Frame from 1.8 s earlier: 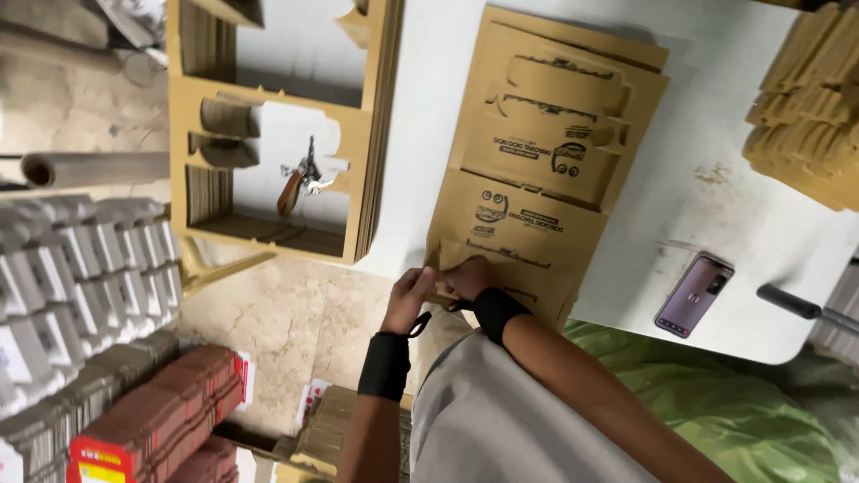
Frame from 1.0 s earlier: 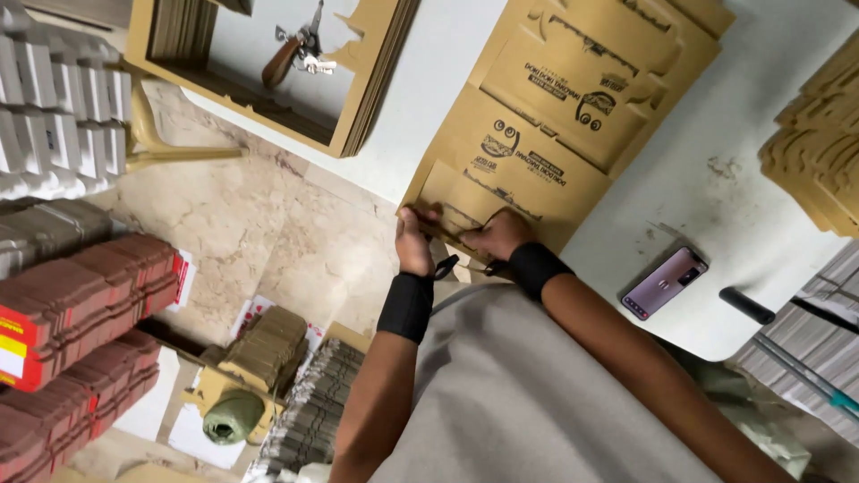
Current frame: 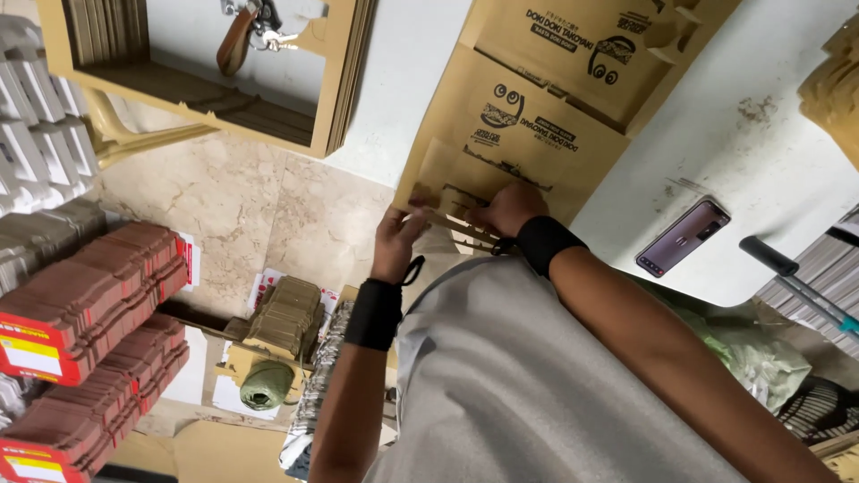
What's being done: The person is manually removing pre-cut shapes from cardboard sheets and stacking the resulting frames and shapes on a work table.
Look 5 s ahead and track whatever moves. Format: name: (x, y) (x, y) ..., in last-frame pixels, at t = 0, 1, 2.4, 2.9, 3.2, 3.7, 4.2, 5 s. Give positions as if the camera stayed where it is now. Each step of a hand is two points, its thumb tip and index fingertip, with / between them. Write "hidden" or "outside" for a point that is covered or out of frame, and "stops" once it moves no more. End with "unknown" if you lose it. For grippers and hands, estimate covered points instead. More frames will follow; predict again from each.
printed die-cut brown cardboard sheets: (550, 91) (553, 108) (544, 106) (543, 114) (543, 110) (543, 106) (552, 94) (563, 83)
left hand: (423, 210)/(420, 196) (448, 210)/(430, 194) (452, 189)/(437, 183) (435, 189)/(428, 200) (430, 194)/(430, 195) (405, 196)/(429, 195) (430, 193)/(427, 193) (419, 182)/(406, 170)
right hand: (469, 211)/(492, 227) (479, 219)/(493, 228) (470, 206)/(474, 201) (458, 216)/(466, 207) (452, 222)/(457, 206) (451, 221)/(450, 204) (437, 224)/(440, 207) (453, 225)/(462, 206)

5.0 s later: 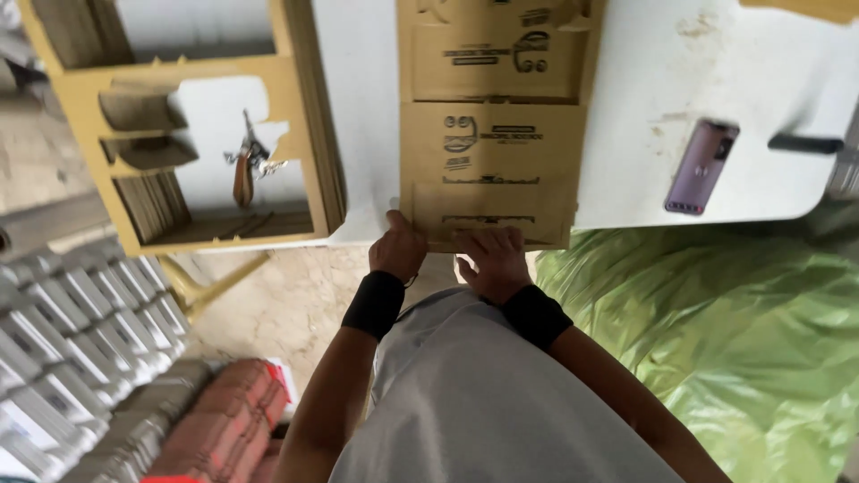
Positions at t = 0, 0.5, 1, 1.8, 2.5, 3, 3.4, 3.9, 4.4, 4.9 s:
left hand: (418, 234)/(403, 229) (436, 240)/(422, 209) (548, 242)/(581, 166) (518, 216)/(576, 163) (522, 201)/(560, 151) (553, 228)/(568, 148) (437, 153)/(404, 132) (418, 133)/(392, 134) (424, 126)/(409, 121) (413, 130)/(408, 149)
right hand: (458, 257)/(457, 238) (579, 249)/(559, 254) (558, 235)/(533, 249) (564, 230)/(544, 248) (549, 242)/(553, 246) (557, 231)/(557, 231) (555, 223)/(558, 240) (564, 217)/(595, 206) (460, 156)/(460, 182) (435, 150)/(449, 172)

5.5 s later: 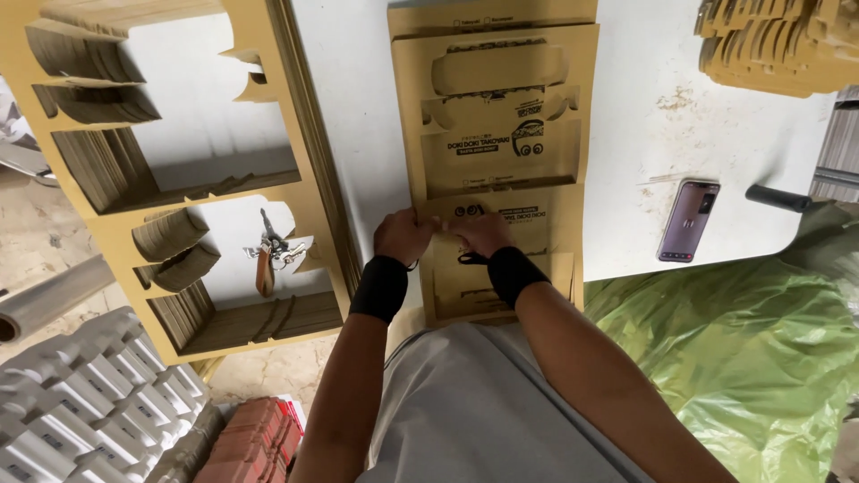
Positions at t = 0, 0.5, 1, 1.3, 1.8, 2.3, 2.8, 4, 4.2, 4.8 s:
left hand: (431, 213)/(424, 233) (439, 239)/(441, 233) (430, 251)/(423, 234) (433, 249)/(421, 240) (432, 258)/(428, 251) (430, 269)/(416, 257) (438, 270)/(423, 260) (447, 273)/(430, 272) (433, 252)/(440, 266) (449, 245)/(426, 246)
right hand: (449, 232)/(463, 243) (469, 234)/(478, 246) (445, 257)/(460, 278) (434, 250)/(463, 275) (448, 262)/(465, 268) (434, 251)/(456, 271) (442, 248)/(455, 266) (443, 262)/(461, 274) (432, 254)/(450, 259) (454, 278)/(467, 289)

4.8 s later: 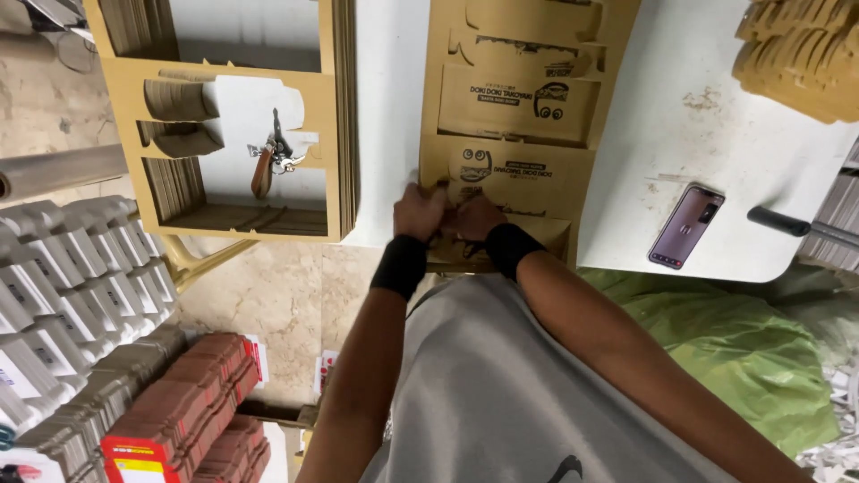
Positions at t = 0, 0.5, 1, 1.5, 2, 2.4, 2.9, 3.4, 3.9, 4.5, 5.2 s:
printed die-cut brown cardboard sheets: (513, 140) (505, 144) (511, 140) (506, 148) (502, 138) (507, 135) (506, 173) (511, 174) (507, 171) (510, 167) (515, 164)
left hand: (449, 185)/(427, 186) (450, 203)/(418, 185) (441, 183)/(421, 166) (469, 177)/(478, 144) (434, 187)/(412, 168) (437, 188)/(418, 166) (436, 193)/(416, 160) (552, 216)/(521, 151) (552, 211)/(523, 142) (553, 204)/(520, 142) (546, 204)/(520, 136)
right hand: (446, 224)/(457, 237) (445, 227)/(453, 233) (447, 175)/(451, 200) (450, 202)/(458, 206) (453, 180)/(457, 196) (561, 209)/(580, 201) (546, 251)/(562, 246) (570, 225)/(568, 224) (542, 222)/(550, 236) (546, 199)/(557, 212) (540, 202)/(558, 229)

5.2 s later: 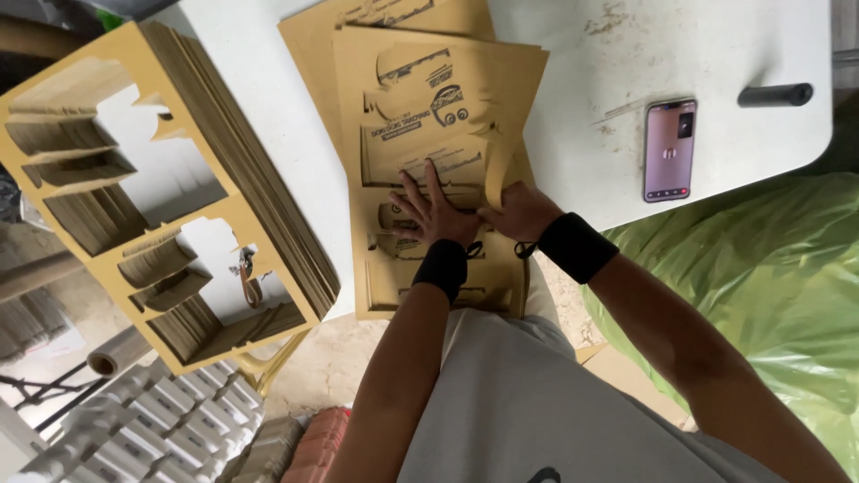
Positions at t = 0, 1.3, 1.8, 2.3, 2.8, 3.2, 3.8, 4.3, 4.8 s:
printed die-cut brown cardboard sheets: (436, 185) (439, 181) (430, 173) (442, 181) (409, 179) (427, 184) (433, 176) (441, 192) (434, 180)
left hand: (486, 206)/(425, 160) (493, 209)/(412, 194) (494, 196)/(440, 180) (467, 197)/(420, 182) (473, 209)/(436, 189) (483, 206)/(433, 193) (483, 231)/(411, 194) (527, 249)/(420, 199) (514, 233)/(422, 198)
right hand: (477, 208)/(512, 223) (428, 191)/(426, 175) (437, 188)/(452, 185) (469, 212)/(493, 221) (418, 212)/(417, 178) (532, 192)/(547, 179) (501, 236)/(513, 222) (506, 227)/(514, 214) (507, 229)/(510, 223)

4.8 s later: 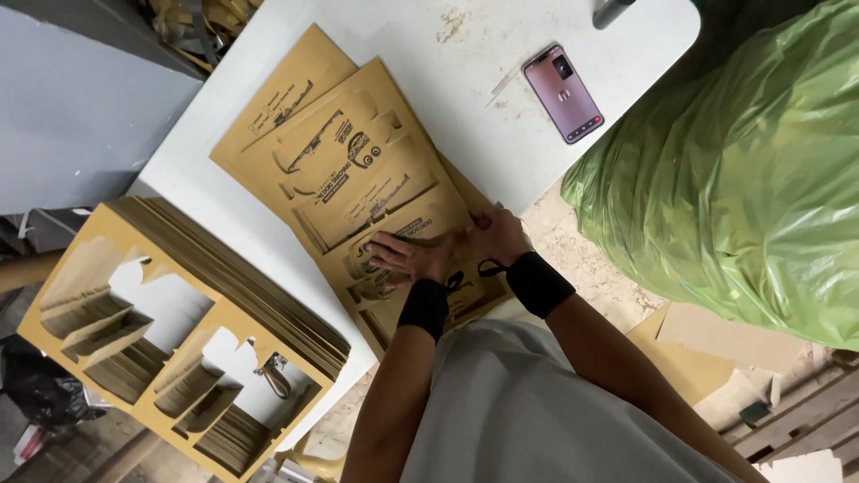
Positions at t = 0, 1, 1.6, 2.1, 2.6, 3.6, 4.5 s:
left hand: (462, 226)/(375, 235) (449, 220)/(366, 234) (449, 221)/(372, 231) (451, 219)/(371, 234) (454, 218)/(371, 232) (451, 221)/(366, 232) (481, 238)/(448, 215)
right hand: (470, 229)/(473, 224) (471, 223)/(475, 217) (474, 229)/(476, 214) (476, 220)/(482, 215) (475, 221)/(484, 217) (474, 217)/(482, 213) (480, 237)/(491, 233)

